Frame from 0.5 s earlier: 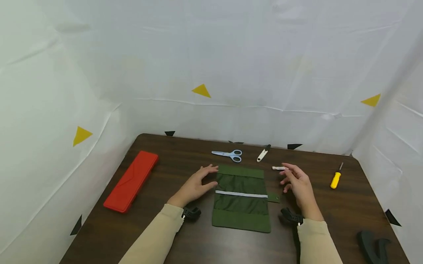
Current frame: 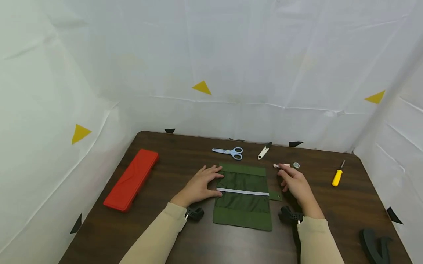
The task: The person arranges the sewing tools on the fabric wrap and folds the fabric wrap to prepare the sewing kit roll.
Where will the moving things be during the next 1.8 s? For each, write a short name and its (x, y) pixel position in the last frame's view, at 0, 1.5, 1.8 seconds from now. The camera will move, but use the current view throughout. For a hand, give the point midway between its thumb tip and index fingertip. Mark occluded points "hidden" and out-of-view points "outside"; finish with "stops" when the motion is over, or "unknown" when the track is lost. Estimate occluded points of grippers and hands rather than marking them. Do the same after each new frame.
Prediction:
small white seam ripper: (282, 166) (271, 173) (275, 169)

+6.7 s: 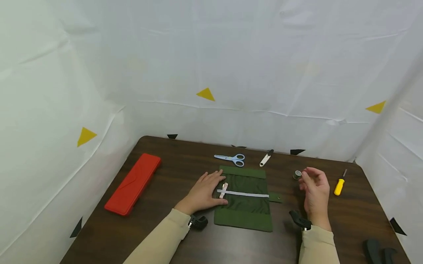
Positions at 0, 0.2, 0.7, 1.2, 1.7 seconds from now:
right hand: (301, 168) (298, 169) (294, 170) stops

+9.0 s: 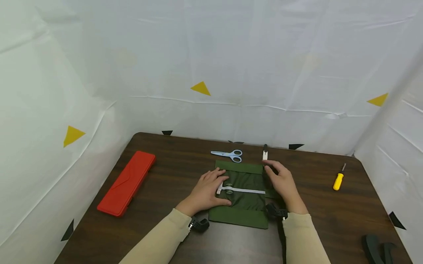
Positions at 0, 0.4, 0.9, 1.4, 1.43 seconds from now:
white and black thread snips: (265, 154) (271, 162) (276, 167) (282, 162) (283, 163)
right hand: (263, 162) (277, 164) (280, 168) (284, 158) (284, 158)

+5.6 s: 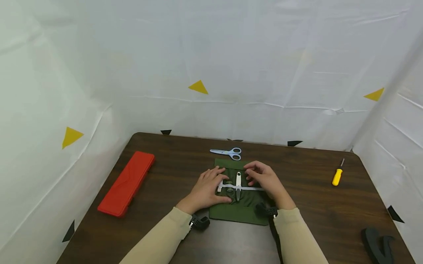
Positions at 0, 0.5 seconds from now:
right hand: (245, 168) (250, 157)

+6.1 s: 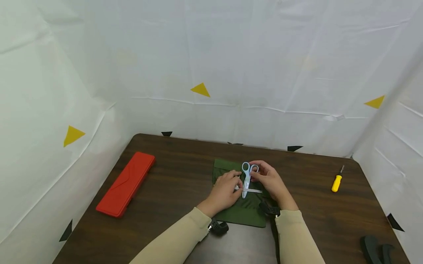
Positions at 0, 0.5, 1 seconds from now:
light blue scissors: (248, 178) (247, 185) (246, 186)
left hand: (242, 186) (243, 186) (231, 171)

